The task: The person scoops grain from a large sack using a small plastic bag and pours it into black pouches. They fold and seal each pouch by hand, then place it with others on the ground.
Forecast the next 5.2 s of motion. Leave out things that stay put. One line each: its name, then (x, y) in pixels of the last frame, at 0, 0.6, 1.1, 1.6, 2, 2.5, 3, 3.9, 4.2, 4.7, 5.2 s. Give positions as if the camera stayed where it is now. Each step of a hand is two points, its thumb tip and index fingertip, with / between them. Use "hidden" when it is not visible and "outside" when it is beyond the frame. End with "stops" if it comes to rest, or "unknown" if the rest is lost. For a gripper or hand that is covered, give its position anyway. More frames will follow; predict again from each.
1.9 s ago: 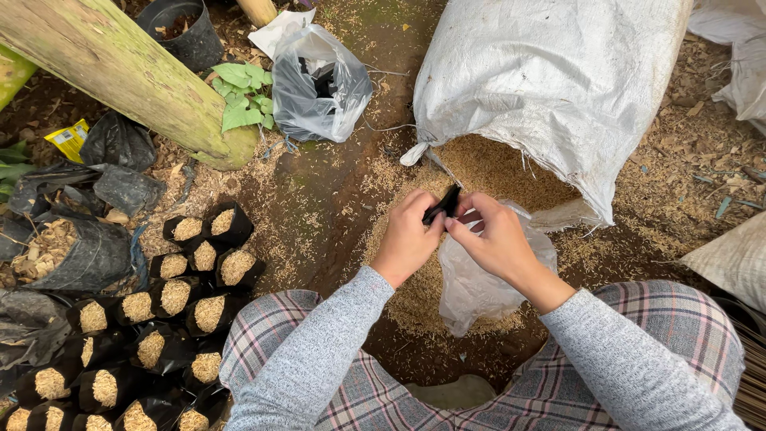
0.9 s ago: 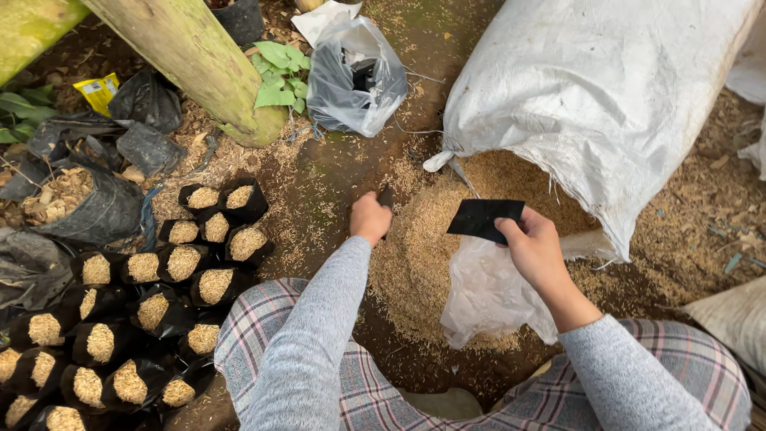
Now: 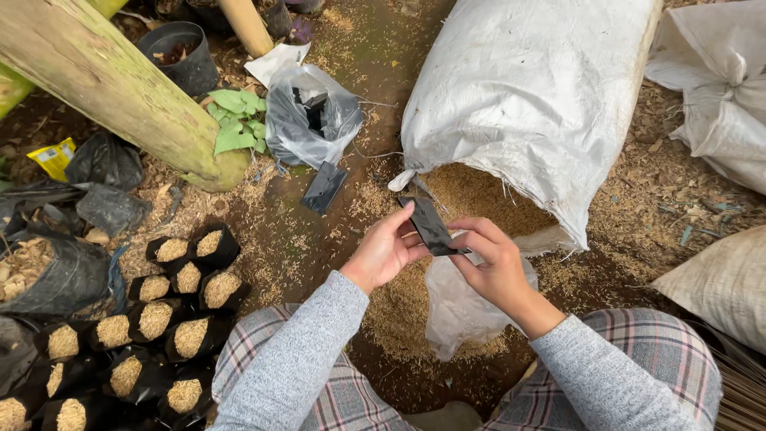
black plastic pouch: (430, 226) (440, 227) (449, 231) (445, 231) (444, 231) (440, 233) (438, 233) (429, 237) (431, 235) (434, 225) (437, 234)
left hand: (408, 206)/(423, 214) (426, 234)/(427, 225) (440, 244)/(439, 228) (439, 243)/(442, 226) (438, 243)/(441, 227) (441, 242)/(438, 235) (427, 233)/(429, 233) (426, 248)/(424, 245) (428, 245)/(426, 241) (414, 231)/(413, 228) (408, 235)/(404, 237)
right hand: (450, 254)/(455, 245) (461, 224)/(446, 232) (461, 229)/(456, 233) (458, 229)/(446, 236) (458, 230)/(447, 237) (453, 234)/(448, 238) (449, 242)/(451, 238) (438, 256)/(442, 245) (439, 251)/(445, 244) (457, 238)/(466, 241) (466, 242)/(475, 239)

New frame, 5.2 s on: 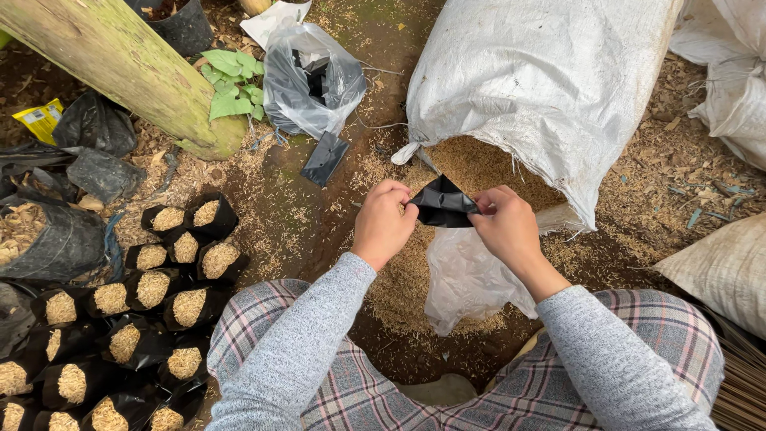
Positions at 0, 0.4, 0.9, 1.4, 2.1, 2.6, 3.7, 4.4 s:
black plastic pouch: (443, 205) (436, 214) (447, 212) (449, 220) (435, 228) (435, 249) (442, 265) (392, 236)
left hand: (412, 206)/(408, 207) (404, 219)/(400, 213) (429, 224)/(421, 210) (426, 220)/(423, 212) (427, 232)/(433, 215) (434, 253)/(451, 234) (433, 261)/(450, 245) (377, 245)/(376, 225)
right hand: (473, 214)/(482, 212) (470, 226)/(479, 222) (455, 221)/(472, 204) (466, 224)/(471, 202) (441, 237)/(439, 227) (438, 264)/(436, 256) (439, 274)/(441, 274) (435, 292)/(443, 249)

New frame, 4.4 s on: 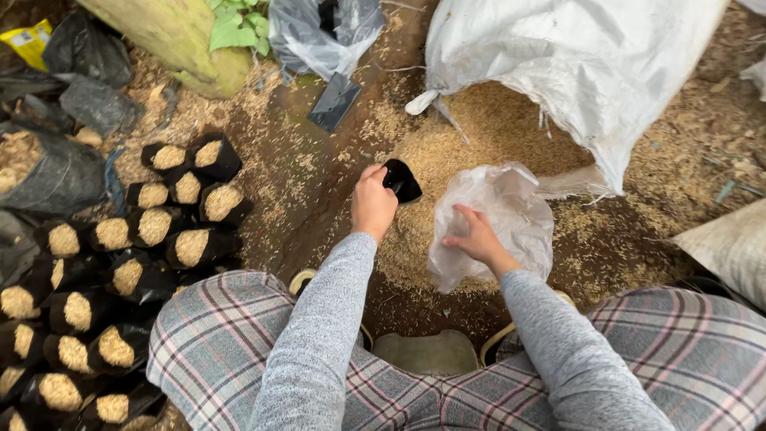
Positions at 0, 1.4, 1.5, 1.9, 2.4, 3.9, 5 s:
black plastic pouch: (401, 182) (403, 167) (403, 167) (424, 174) (444, 192) (443, 194) (423, 181)
translucent white plastic bag: (491, 225) (487, 188) (486, 188) (483, 208) (497, 202) (478, 202) (486, 175)
left hand: (385, 189)/(385, 169) (386, 173)/(389, 156) (386, 172)/(390, 154) (407, 181)/(410, 162) (430, 202)/(430, 178) (430, 202)/(429, 177) (409, 192)/(408, 174)
right hand: (442, 243)/(453, 201) (455, 188)/(473, 164) (458, 187)/(473, 164) (468, 196)/(474, 184) (489, 181)/(495, 155) (469, 191)/(465, 177) (449, 176)/(457, 149)

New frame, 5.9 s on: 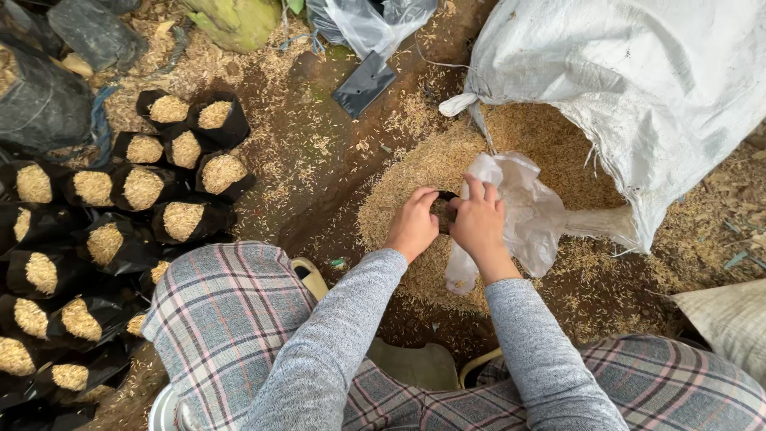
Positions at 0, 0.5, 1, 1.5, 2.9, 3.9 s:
translucent white plastic bag: (512, 219) (512, 219) (512, 219) (509, 224) (509, 237) (497, 229)
right hand: (453, 222)/(450, 211) (456, 218)/(456, 210) (716, 203)/(732, 189) (477, 221)/(495, 196) (494, 227)/(493, 202) (481, 226)/(485, 199)

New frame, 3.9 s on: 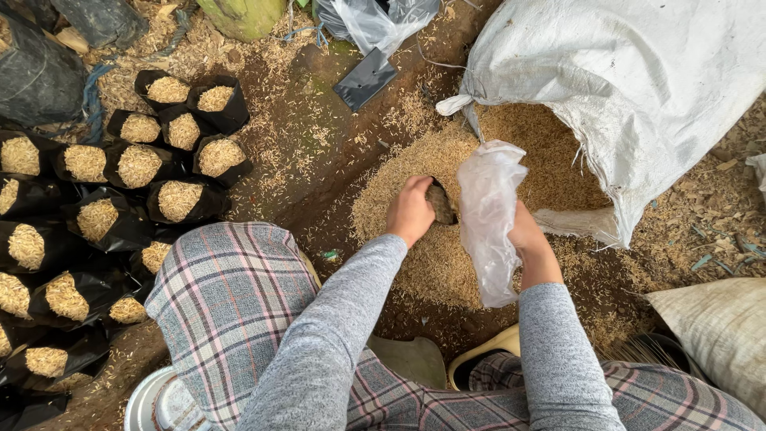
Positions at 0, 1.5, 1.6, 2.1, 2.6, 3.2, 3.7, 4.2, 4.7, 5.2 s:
black plastic pouch: (440, 201) (449, 207) (454, 203) (451, 200) (447, 201) (438, 187) (437, 187) (441, 189) (442, 183) (469, 125)
translucent white plastic bag: (491, 219) (484, 252) (485, 251) (503, 217) (484, 204) (510, 229) (472, 241) (487, 219) (493, 228) (495, 256)
left hand: (424, 209)/(432, 182) (435, 203)/(448, 185) (438, 204)/(445, 183) (430, 206)/(442, 180) (434, 205)/(445, 184) (430, 198)/(424, 170) (420, 194)/(425, 172) (423, 197)/(430, 173) (424, 188)/(430, 161) (452, 118)/(460, 87)
right hand: (475, 216)/(479, 191) (462, 240)/(473, 221) (464, 238)/(474, 227) (492, 209)/(500, 191) (475, 207)/(473, 190) (491, 224)/(501, 205) (451, 227)/(464, 212) (477, 203)/(479, 194) (489, 218)/(496, 198) (515, 166)/(528, 125)

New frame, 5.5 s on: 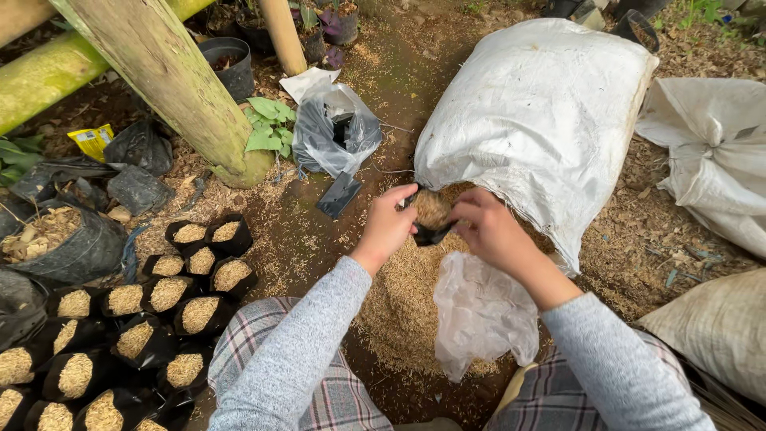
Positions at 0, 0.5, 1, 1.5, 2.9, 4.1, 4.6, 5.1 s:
black plastic pouch: (432, 215) (440, 208) (433, 197) (422, 182) (431, 195) (450, 224) (453, 243) (442, 233)
left hand: (412, 213)/(417, 187) (417, 213)/(422, 187) (438, 229)/(405, 170) (431, 219)/(400, 163) (417, 226)/(402, 172) (427, 244)/(438, 227) (438, 271)/(439, 225) (441, 264)/(425, 223)
right hand: (452, 234)/(450, 220) (466, 208)/(462, 201) (462, 194)/(459, 185) (439, 213)/(449, 208) (459, 195)/(443, 194) (467, 204)/(453, 196) (456, 221)/(443, 213) (459, 213)/(449, 206)

